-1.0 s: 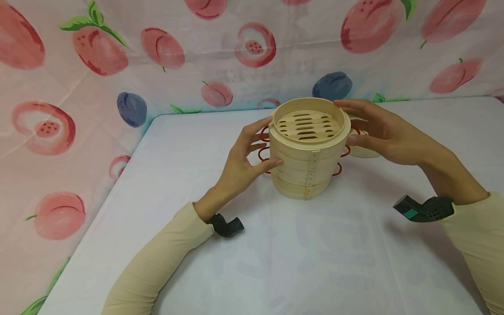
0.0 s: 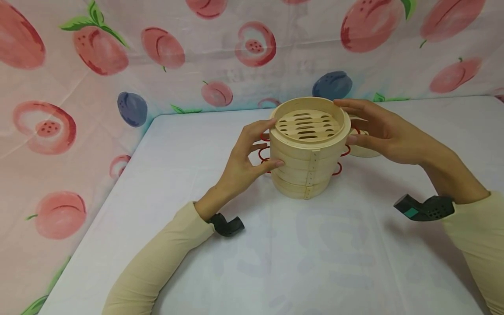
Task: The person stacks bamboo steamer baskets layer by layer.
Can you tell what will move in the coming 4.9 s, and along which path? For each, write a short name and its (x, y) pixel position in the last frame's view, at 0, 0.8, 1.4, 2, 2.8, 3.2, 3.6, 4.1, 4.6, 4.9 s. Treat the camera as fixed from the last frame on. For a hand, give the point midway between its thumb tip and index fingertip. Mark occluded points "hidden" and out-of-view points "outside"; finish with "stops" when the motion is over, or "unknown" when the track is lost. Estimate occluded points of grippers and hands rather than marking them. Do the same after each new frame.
right hand: (342, 123) (343, 123) (351, 121) (377, 111) (396, 116) (386, 133) (388, 137) (385, 141) stops

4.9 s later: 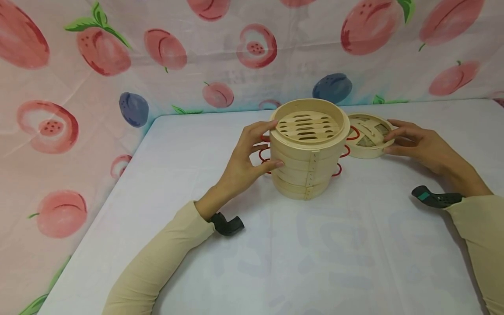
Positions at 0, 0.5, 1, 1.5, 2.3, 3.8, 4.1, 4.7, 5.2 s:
woven bamboo steamer lid: (367, 136) (367, 135) (367, 136) (367, 136) (368, 136) (370, 135) (375, 123) (380, 106) (386, 94)
right hand: (383, 143) (383, 144) (382, 144) (381, 146) (381, 145) (386, 141) (394, 132) (403, 115) (411, 104)

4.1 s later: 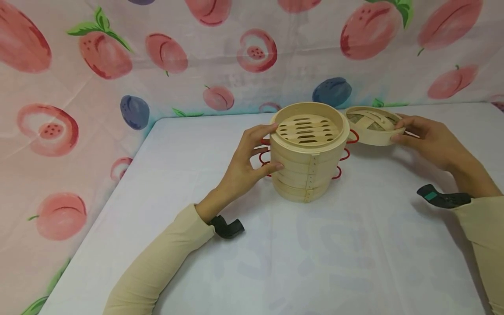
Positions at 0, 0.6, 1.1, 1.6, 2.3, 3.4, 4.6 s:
woven bamboo steamer lid: (374, 126) (379, 109) (384, 97) (380, 90) (364, 91) (340, 104) (318, 113)
right hand: (393, 135) (402, 119) (409, 108) (409, 99) (395, 103) (373, 115) (351, 122)

